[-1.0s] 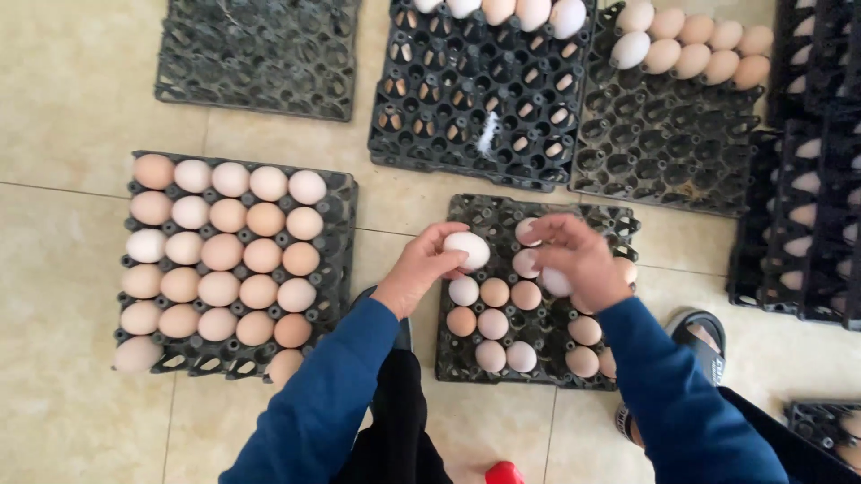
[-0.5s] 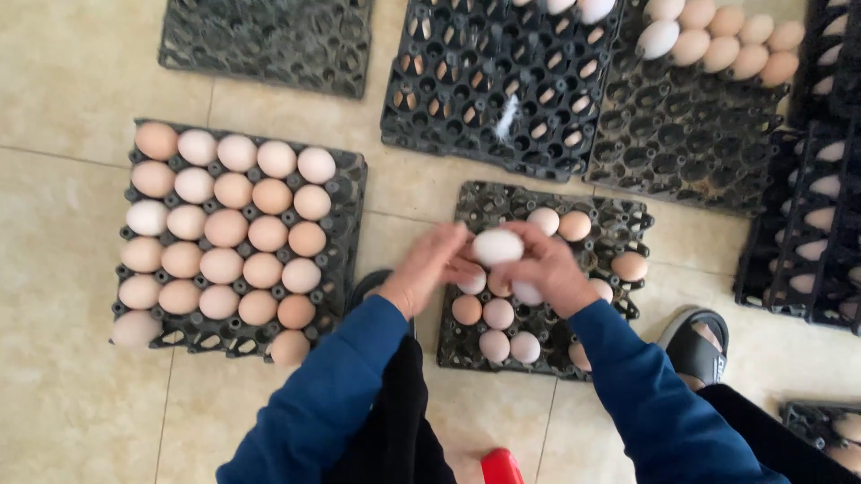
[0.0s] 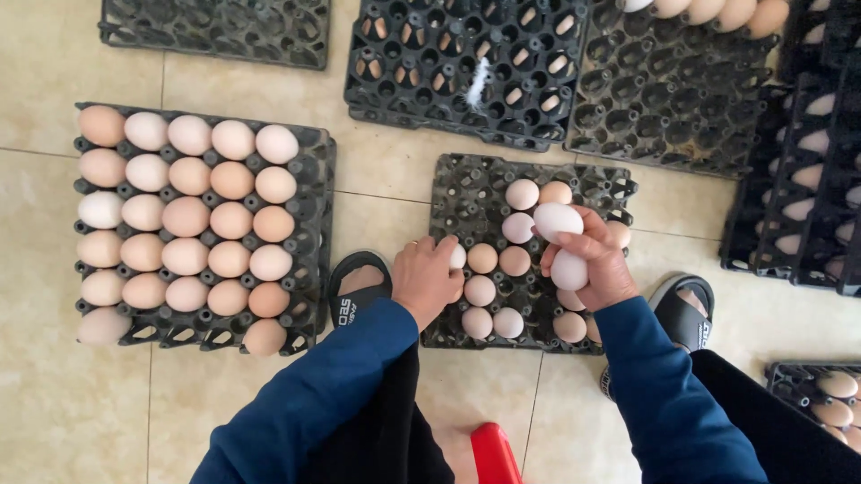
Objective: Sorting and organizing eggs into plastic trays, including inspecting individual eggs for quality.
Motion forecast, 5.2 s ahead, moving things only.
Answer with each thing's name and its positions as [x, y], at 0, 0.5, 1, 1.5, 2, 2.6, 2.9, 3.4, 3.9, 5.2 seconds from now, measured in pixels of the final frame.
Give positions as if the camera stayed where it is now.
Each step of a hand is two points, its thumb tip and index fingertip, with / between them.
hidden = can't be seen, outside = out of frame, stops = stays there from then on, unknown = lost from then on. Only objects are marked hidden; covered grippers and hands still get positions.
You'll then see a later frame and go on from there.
white egg: [558, 222] [542, 240] [544, 237] [499, 224] [479, 48] outside stops
pinkish white egg: [569, 269] [560, 284] [560, 279] [525, 266] [510, 101] [452, 107] [414, 110] [464, 112] [494, 7] hidden
white egg: [455, 255] [418, 248] [413, 262] [407, 279] [357, 213] [315, 174] [335, 180] [354, 164] [344, 146] outside
brown egg: [455, 288] [455, 288] [444, 263] [431, 236] [379, 163] [340, 119] [358, 127] [425, 99] outside outside
left hand: [457, 266]/[451, 237] [411, 246]/[422, 228] [446, 300]/[445, 283] [430, 256]/[431, 212] [370, 166]/[382, 149] [338, 128]/[341, 104] [367, 137]/[369, 121] [316, 106]/[383, 127] [347, 153]/[348, 116] [374, 166]/[385, 156]
right hand: [558, 238]/[558, 211] [549, 258]/[539, 224] [555, 248]/[540, 216] [511, 240]/[501, 207] [480, 76]/[488, 29] outside [360, 140]/[335, 107] [439, 115]/[412, 69] outside outside

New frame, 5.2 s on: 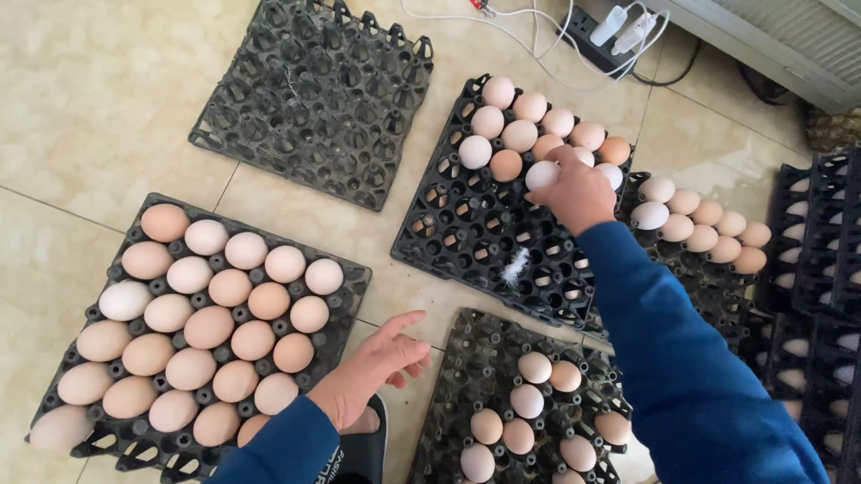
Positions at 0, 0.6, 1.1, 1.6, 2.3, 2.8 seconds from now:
pinkish white egg: hidden [466, 329] [249, 478] [183, 460] [107, 440] [107, 440]
pale pink egg: [476, 463] [476, 463] [476, 463] [476, 463] [477, 467] [521, 478]
left hand: [424, 337]/[426, 315] [430, 357]/[428, 313] outside/[242, 437] [146, 449]/[113, 400] outside outside/[476, 474]
right hand: [533, 196]/[551, 164] [472, 340]/[467, 294] [389, 461]/[408, 401] outside [467, 471]/[491, 450] [534, 482]/[532, 457]

